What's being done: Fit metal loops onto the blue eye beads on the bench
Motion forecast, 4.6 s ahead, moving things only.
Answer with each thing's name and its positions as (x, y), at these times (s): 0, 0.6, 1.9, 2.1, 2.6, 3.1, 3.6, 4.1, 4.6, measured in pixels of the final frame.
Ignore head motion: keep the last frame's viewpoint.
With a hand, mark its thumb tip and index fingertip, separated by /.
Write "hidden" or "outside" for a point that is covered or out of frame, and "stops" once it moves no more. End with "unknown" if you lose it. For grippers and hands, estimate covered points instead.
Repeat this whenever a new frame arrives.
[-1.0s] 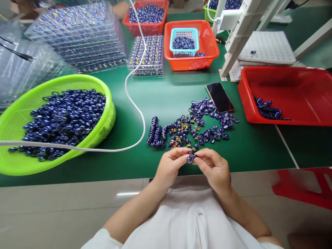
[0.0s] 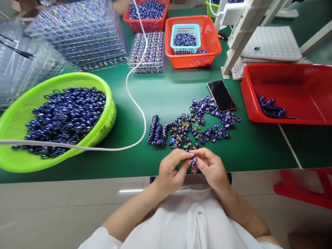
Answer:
blue bead with loop: (194, 163) (195, 156) (194, 165) (193, 165) (182, 163) hidden hidden hidden hidden
gold eye piece with metal loop: hidden hidden hidden hidden (195, 147) (201, 142) (189, 152) (191, 165) (192, 163)
left hand: (191, 160)/(197, 157) (193, 160)/(195, 152) (201, 172)/(203, 160) (200, 170)/(202, 160) (191, 173)/(190, 155) (87, 119)/(53, 104) (188, 159)/(188, 149) (191, 165)/(191, 163) (194, 168)/(191, 163)
right hand: (195, 158)/(191, 154) (198, 155)/(195, 151) (195, 169)/(193, 169) (195, 169)/(192, 167) (186, 167)/(179, 163) (206, 147)/(201, 142) (196, 154)/(194, 154) (193, 169)/(187, 160) (197, 164)/(193, 162)

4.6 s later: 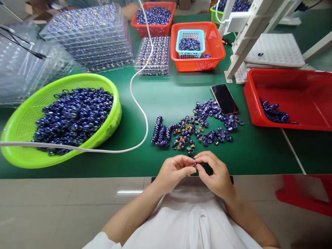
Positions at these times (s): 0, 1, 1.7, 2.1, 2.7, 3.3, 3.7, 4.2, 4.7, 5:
gold eye piece with metal loop: (195, 165) (195, 168) (195, 166) (190, 167) (195, 168) (194, 160) (195, 160) (193, 158) (192, 157) (191, 160)
blue bead shell: hidden hidden hidden (187, 152) (190, 155) (193, 160) hidden hidden hidden hidden
left hand: (198, 170)/(194, 164) (168, 147)/(168, 147) (167, 150)/(170, 146) (186, 155)/(187, 146) (193, 160)/(192, 153) (194, 163)/(198, 158) (194, 162)/(201, 158) (194, 161)/(197, 153) (194, 159)/(195, 154) (192, 155)/(191, 153)
right hand: (200, 165)/(196, 164) (201, 167)/(201, 170) (200, 165)/(200, 168) (195, 166)/(192, 168) (202, 166)/(200, 168) (200, 160)/(200, 163) (199, 160)/(200, 163) (197, 158)/(198, 159) (195, 157)/(196, 157) (199, 160)/(197, 157)

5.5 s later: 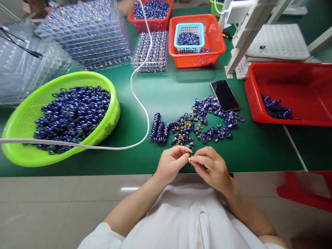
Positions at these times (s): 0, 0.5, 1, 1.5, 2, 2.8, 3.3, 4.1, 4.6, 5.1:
gold eye piece with metal loop: (190, 159) (194, 159) (192, 160) (192, 158) (192, 157) (195, 160) (195, 161) (198, 161) stops
left hand: (192, 155)/(191, 154) (193, 158)/(198, 153) (195, 156)/(196, 155) (194, 154)/(194, 152) (194, 155)/(194, 152) (195, 156)/(196, 154) (196, 159)/(195, 155) (194, 160)/(197, 156) stops
right hand: (196, 162)/(192, 161) (199, 157)/(200, 160) (197, 156)/(197, 157) (197, 165)/(187, 164) (197, 168)/(187, 165) (202, 163)/(197, 159) (201, 161)/(197, 159) (200, 158)/(197, 157) (201, 158)/(198, 161) (218, 144)/(215, 140)

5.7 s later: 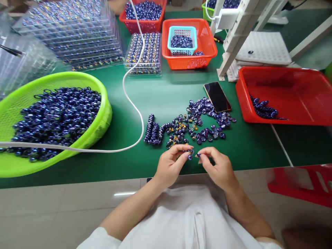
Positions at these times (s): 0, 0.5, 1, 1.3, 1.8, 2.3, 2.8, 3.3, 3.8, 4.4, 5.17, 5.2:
gold eye piece with metal loop: (190, 155) (190, 156) (187, 155) (187, 157) (187, 157) (192, 159) (193, 161) (192, 161) (191, 156) (194, 161) (189, 164) (188, 164)
left hand: (189, 153)/(191, 150) (190, 154)/(191, 151) (186, 153)/(186, 149) (187, 155)/(187, 151) (187, 155)/(187, 151) (186, 158)/(192, 154) (188, 162)/(190, 158) (187, 160)/(191, 157) (190, 160)/(191, 156) (196, 167)/(193, 153) (192, 170)/(193, 161) (191, 170)/(192, 160)
right hand: (202, 155)/(200, 154) (196, 156)/(194, 153) (194, 159)/(192, 156) (192, 158)/(192, 155) (192, 159)/(191, 154) (192, 157)/(191, 154) (191, 161)/(189, 155) (192, 158)/(189, 154) (196, 157)/(192, 154) (194, 164)/(190, 159) (189, 168)/(185, 163) (189, 167)/(185, 163)

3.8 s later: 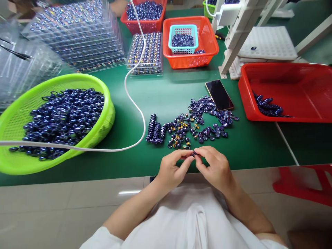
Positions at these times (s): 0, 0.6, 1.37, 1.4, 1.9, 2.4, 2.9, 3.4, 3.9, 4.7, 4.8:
gold eye piece with metal loop: (193, 155) (196, 160) (191, 163) (190, 163) (177, 165) hidden hidden hidden hidden hidden hidden
gold eye piece with metal loop: hidden hidden hidden hidden hidden (188, 139) (186, 150) (192, 151) (189, 162) stops
left hand: (192, 158)/(193, 154) (198, 166)/(195, 151) (194, 169)/(195, 159) (194, 169)/(194, 159) (177, 165)/(174, 167) (62, 125)/(44, 118) (181, 156)/(181, 146) (194, 158)/(192, 155) (194, 163)/(196, 162) (194, 163)/(190, 162) (193, 163)/(189, 162)
right hand: (198, 156)/(194, 152) (197, 162)/(192, 158) (191, 166)/(187, 162) (191, 166)/(187, 162) (181, 165)/(173, 156) (191, 142)/(187, 136) (192, 151)/(189, 149) (197, 159)/(195, 152) (194, 164)/(190, 162) (194, 165)/(192, 165) (193, 165)/(191, 166)

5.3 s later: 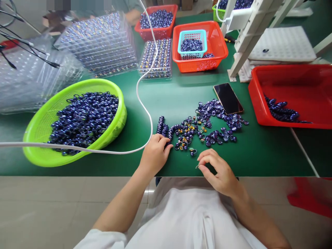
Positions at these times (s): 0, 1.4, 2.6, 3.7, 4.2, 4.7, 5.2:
gold eye piece with metal loop: (198, 167) (193, 166) (195, 165) (197, 161) (197, 162) (197, 158) (195, 161)
blue bead shell: hidden (193, 151) (193, 157) (197, 161) hidden hidden hidden
left hand: (170, 144)/(171, 142) (194, 151)/(193, 147) (194, 163)/(197, 153) (199, 165)/(199, 160) (199, 165)/(200, 161) (199, 161)/(199, 155) (196, 158)/(195, 156)
right hand: (203, 166)/(203, 168) (198, 167)/(196, 167) (200, 169)/(198, 169) (202, 159)/(202, 164) (201, 160)/(202, 164) (201, 157)/(202, 159) (205, 164)/(204, 161)

